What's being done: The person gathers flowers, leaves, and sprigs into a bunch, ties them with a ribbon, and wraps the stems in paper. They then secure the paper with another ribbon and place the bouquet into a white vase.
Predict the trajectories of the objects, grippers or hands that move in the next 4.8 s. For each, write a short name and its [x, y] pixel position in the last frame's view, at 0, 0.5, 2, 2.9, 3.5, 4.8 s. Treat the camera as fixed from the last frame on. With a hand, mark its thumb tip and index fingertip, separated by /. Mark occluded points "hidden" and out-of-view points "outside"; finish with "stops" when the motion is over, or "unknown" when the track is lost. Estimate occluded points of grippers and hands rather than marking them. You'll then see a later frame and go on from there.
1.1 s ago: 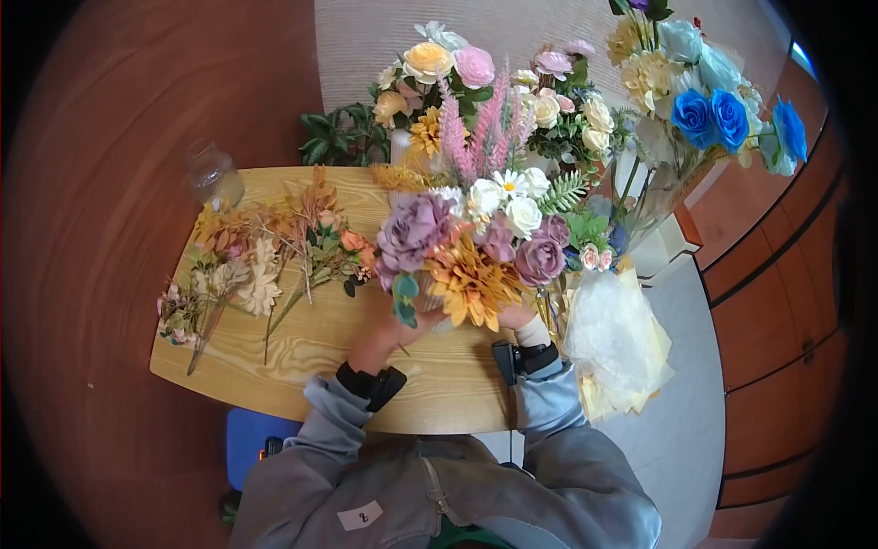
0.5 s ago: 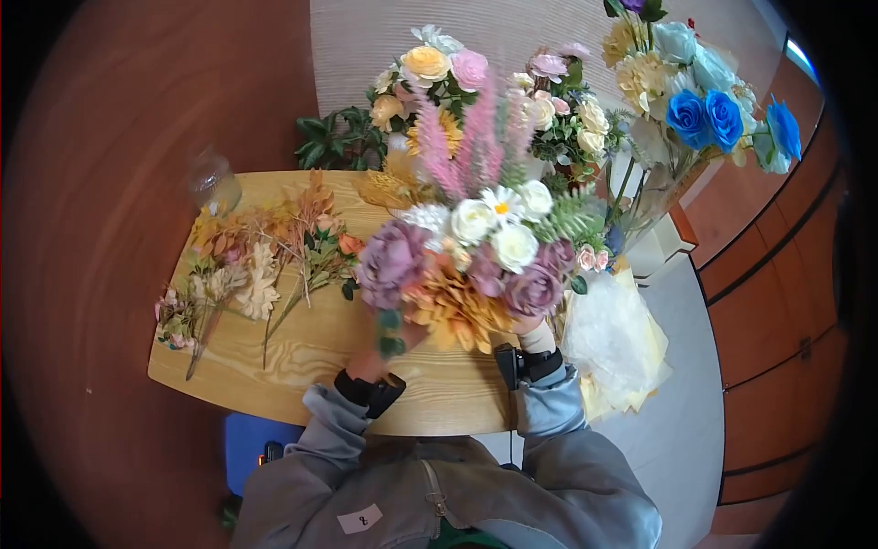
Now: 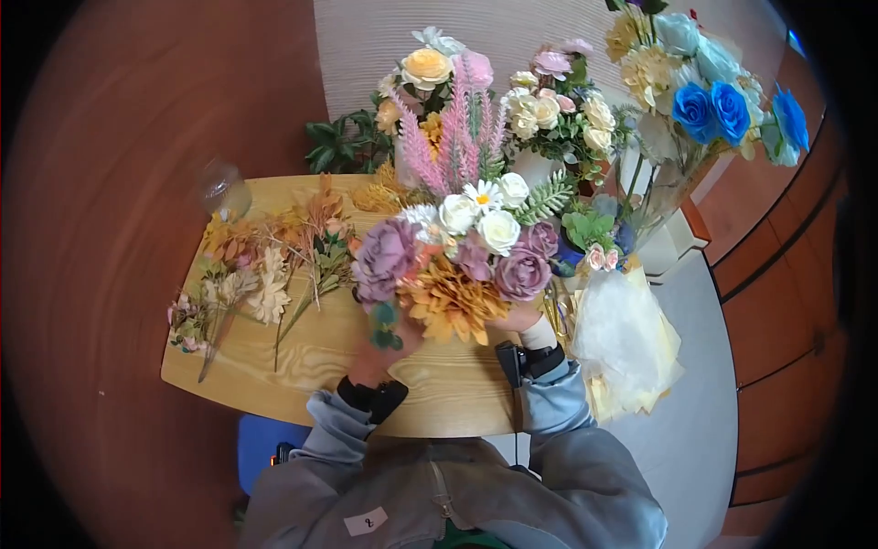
white vase with purple, orange and white bouquet: [460, 258] [485, 260] [481, 263] [368, 268] [357, 265] [425, 258]
left hand: [430, 325]/[420, 292] [458, 329]/[431, 276] [435, 331]/[432, 296] [369, 316]/[373, 290] [362, 296]/[360, 276] [406, 343]/[409, 318]
right hand: [467, 317]/[449, 291] [520, 275]/[500, 256] [493, 308]/[480, 284] [422, 333]/[443, 257] [414, 326]/[433, 251] [482, 205]/[487, 180]

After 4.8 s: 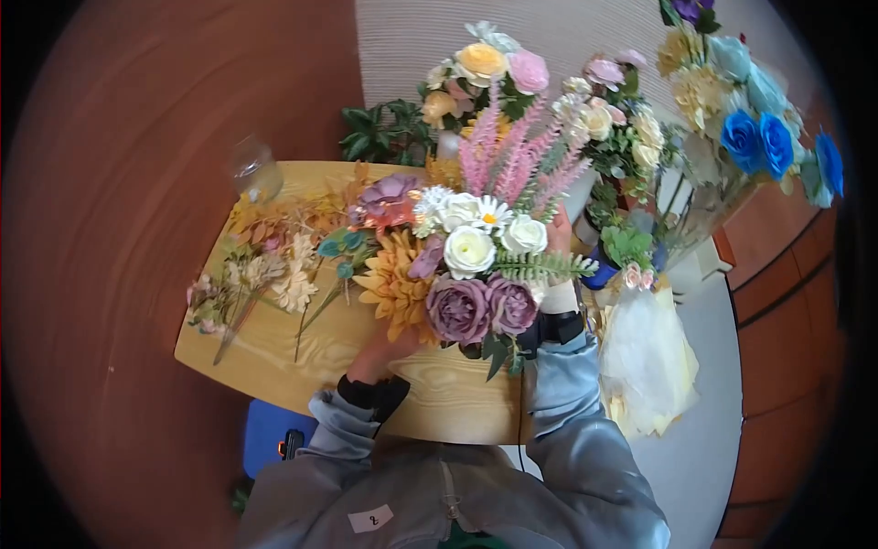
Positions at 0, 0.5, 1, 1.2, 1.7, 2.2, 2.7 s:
white vase with purple, orange and white bouquet: [464, 261] [473, 262] [471, 258] [470, 240] [387, 132] [308, 82] [304, 85]
left hand: [437, 347]/[441, 321] [445, 338]/[446, 310] [458, 347]/[454, 308] [465, 349]/[457, 294] [391, 266]/[351, 172] [317, 171]/[291, 109] [312, 136]/[291, 101]
right hand: [529, 213]/[535, 186] [490, 344]/[479, 302] [478, 343]/[470, 307] [473, 338]/[476, 289] [406, 266]/[432, 192] [330, 169]/[340, 113] [315, 143]/[327, 104]

